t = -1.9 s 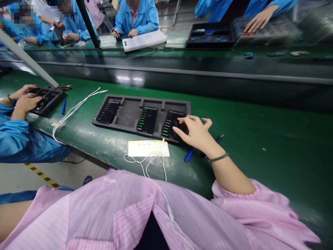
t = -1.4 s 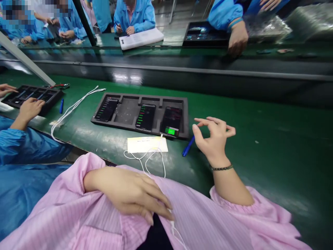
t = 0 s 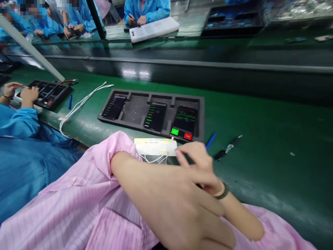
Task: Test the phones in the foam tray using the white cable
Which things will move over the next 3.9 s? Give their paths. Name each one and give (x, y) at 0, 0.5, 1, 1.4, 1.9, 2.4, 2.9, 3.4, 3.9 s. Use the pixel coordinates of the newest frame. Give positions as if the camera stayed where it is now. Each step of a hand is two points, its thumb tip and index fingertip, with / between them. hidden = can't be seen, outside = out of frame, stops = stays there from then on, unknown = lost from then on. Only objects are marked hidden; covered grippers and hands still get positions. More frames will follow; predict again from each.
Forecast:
white earphone cable: (159, 158) (159, 160) (156, 174) (156, 174) (156, 174) (162, 177) (161, 177) (173, 161) (178, 156)
left hand: (235, 230)/(190, 213) outside (105, 107)/(96, 97) (108, 108)/(104, 102) (147, 120)/(145, 116) (186, 145)/(175, 147) (185, 146)/(170, 147) (171, 205)/(174, 218) (199, 239)/(186, 236)
right hand: (179, 149)/(176, 153) (164, 154)/(163, 156) (187, 145)/(186, 153) (190, 141)/(191, 154) (184, 140)/(185, 136) (217, 127)/(208, 128) (208, 133)/(203, 131) (221, 132)/(210, 133) (219, 130)/(208, 132)

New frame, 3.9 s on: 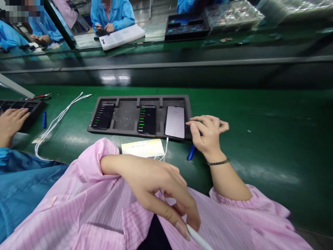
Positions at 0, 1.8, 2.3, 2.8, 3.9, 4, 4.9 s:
white earphone cable: (163, 156) (165, 148) (164, 150) stops
blue pen: (191, 151) (213, 149) (223, 147) (224, 148) (209, 139) stops
left hand: (188, 238)/(176, 239) outside/(181, 231) unknown
right hand: (192, 124)/(185, 127) (209, 128)/(212, 132) (214, 127)/(218, 128) (217, 127)/(229, 126) (187, 125)/(179, 122) (188, 125)/(179, 123) (186, 126)/(177, 125)

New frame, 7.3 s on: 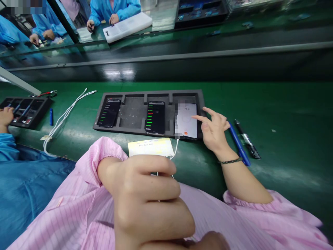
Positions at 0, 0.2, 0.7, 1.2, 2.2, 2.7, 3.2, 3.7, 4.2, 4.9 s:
white earphone cable: (174, 153) (174, 152) (174, 153) (176, 151) (178, 153) (178, 154) (178, 154) (180, 153) (179, 151) (170, 185)
left hand: (204, 212)/(185, 235) (207, 202)/(194, 236) (210, 205)/(194, 237) (199, 191)/(198, 237) unknown
right hand: (201, 123)/(189, 120) (197, 125)/(187, 123) (202, 118)/(190, 114) (198, 110)/(186, 109) (212, 134)/(195, 133) (195, 132)/(182, 130) (202, 133)/(184, 132) (223, 135)/(197, 131) (204, 129)/(190, 132) (190, 139)/(194, 133)

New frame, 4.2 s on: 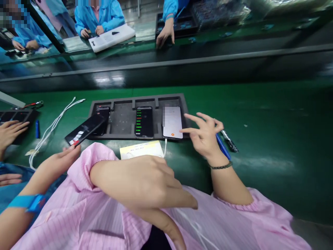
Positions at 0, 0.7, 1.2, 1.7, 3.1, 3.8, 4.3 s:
white earphone cable: (164, 153) (163, 187) (165, 186) (163, 186) (116, 191) (113, 186) (113, 181)
black phone with white stickers: (85, 131) (85, 131) (85, 131) (85, 131) (85, 131) (85, 131) (96, 135)
left hand: (189, 245)/(190, 204) (172, 147)/(166, 148) (167, 144)/(167, 146) (169, 142)/(167, 146) (89, 138)/(94, 150) (92, 138)/(100, 147) (104, 141)/(101, 146)
right hand: (187, 130)/(177, 133) (177, 140)/(180, 134) (177, 138)/(180, 131) (177, 138)/(181, 130) (166, 142)/(171, 139) (134, 162)/(130, 161) (134, 161)/(130, 163)

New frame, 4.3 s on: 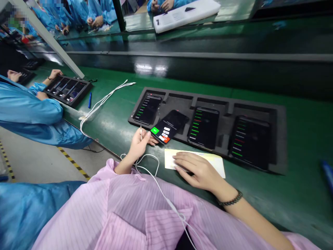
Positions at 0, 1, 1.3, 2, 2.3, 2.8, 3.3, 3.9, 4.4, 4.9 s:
white earphone cable: (151, 175) (150, 177) (149, 177) (148, 177) (149, 177) (148, 177) (149, 176) (149, 176) (148, 174) (140, 134)
white charging cable: (100, 101) (100, 101) (100, 101) (100, 101) (100, 101) (100, 101) (100, 101) (100, 101) (100, 101) (108, 98)
left hand: (154, 132)/(143, 135) (161, 143)/(147, 142) (161, 143)/(147, 141) (162, 143)/(154, 143) (162, 144)/(153, 143) (162, 145)/(151, 143) (161, 144)/(149, 142) (161, 144)/(150, 140) (128, 132)/(133, 136) (125, 87)/(122, 90)
right hand: (178, 165)/(171, 164) (169, 146)/(172, 147) (171, 146)/(174, 149) (171, 147)/(178, 153) (172, 147)/(178, 153) (172, 147)/(178, 153) (171, 147)/(180, 155) (170, 146)/(172, 137) (172, 147)/(173, 138) (175, 126)/(168, 123)

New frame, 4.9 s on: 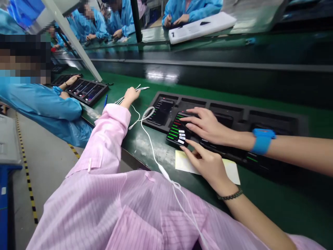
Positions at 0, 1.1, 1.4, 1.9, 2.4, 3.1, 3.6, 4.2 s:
white earphone cable: (149, 136) (166, 180) stops
white charging cable: (122, 99) (94, 107) (100, 121) (128, 151) (145, 154) (146, 153) (147, 154) (148, 154)
left hand: (139, 90)/(136, 93) (65, 65)/(76, 81) (74, 100)/(79, 105) (163, 144)/(161, 151) (166, 148)/(162, 154) (167, 148)/(161, 157) (167, 148)/(160, 158) (172, 151)/(166, 160)
right hand: (188, 127)/(180, 125) (200, 149)/(196, 145) (199, 151)/(195, 147) (197, 150)/(195, 145) (199, 135)/(198, 133) (195, 132)/(193, 132) (194, 132)/(191, 133) (177, 142)/(172, 139)

